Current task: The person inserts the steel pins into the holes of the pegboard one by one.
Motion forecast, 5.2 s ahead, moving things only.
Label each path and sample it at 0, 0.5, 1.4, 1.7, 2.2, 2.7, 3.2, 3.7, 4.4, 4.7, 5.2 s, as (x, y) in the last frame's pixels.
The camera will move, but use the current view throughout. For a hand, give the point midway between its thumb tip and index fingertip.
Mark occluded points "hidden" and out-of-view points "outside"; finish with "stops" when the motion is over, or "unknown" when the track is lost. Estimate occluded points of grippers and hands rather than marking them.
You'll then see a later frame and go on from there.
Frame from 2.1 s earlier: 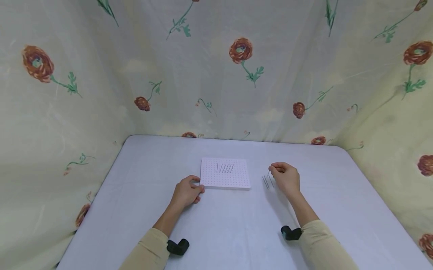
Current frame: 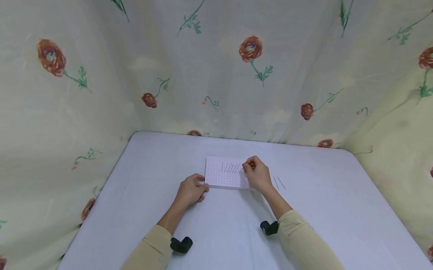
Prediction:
right hand: (248, 162) (246, 163) (248, 165) (260, 164) (280, 171) (291, 180) (289, 185) (288, 188) (286, 188) (290, 185) (293, 176)

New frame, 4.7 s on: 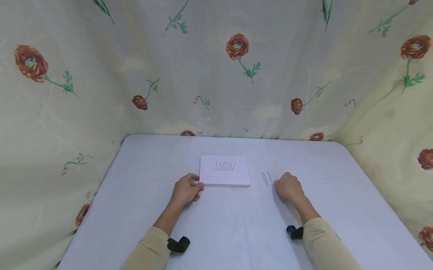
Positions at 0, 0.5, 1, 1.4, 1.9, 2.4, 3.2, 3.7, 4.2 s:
thin steel pin: (276, 176) (276, 174) (276, 172) (274, 172) (269, 169) (256, 168) (241, 166) (237, 167) (236, 167)
right hand: (283, 180) (286, 171) (282, 164) (280, 162) (272, 159) (260, 159) (246, 158) (243, 160) (241, 161)

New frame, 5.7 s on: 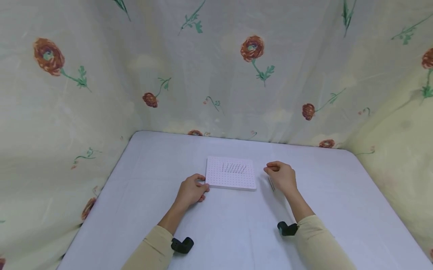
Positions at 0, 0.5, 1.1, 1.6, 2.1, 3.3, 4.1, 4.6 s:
thin steel pin: (277, 183) (277, 183) (277, 183) (274, 181) (274, 181) (285, 175) stops
right hand: (267, 165) (282, 173) (282, 186) (281, 187) (280, 188) (289, 178) (287, 170) (285, 167)

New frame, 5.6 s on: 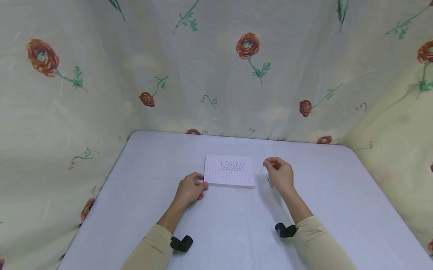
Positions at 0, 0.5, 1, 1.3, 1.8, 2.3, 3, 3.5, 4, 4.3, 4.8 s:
thin steel pin: (262, 169) (252, 168) (245, 169) stops
right hand: (267, 160) (258, 161) (252, 163) (250, 163) (250, 163) (249, 165) (265, 168) (277, 173) (276, 181) (277, 182) (279, 185)

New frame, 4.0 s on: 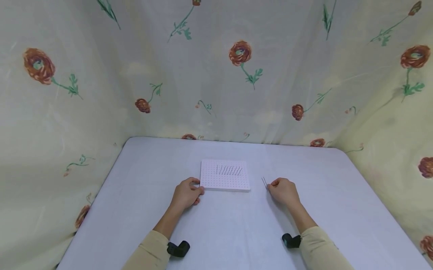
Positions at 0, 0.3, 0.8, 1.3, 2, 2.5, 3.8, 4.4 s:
thin steel pin: (265, 181) (265, 181) (267, 182) (266, 182) (266, 182) (268, 181) (275, 178) (273, 174)
right hand: (272, 184) (272, 185) (274, 188) (273, 189) (272, 189) (274, 187) (282, 169) (278, 164)

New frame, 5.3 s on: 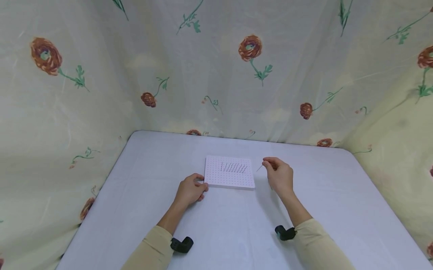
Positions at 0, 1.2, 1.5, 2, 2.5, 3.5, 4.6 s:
thin steel pin: (260, 167) (249, 169) stops
right hand: (266, 159) (253, 162) (252, 162) (250, 164) (251, 166) (273, 174) (276, 187)

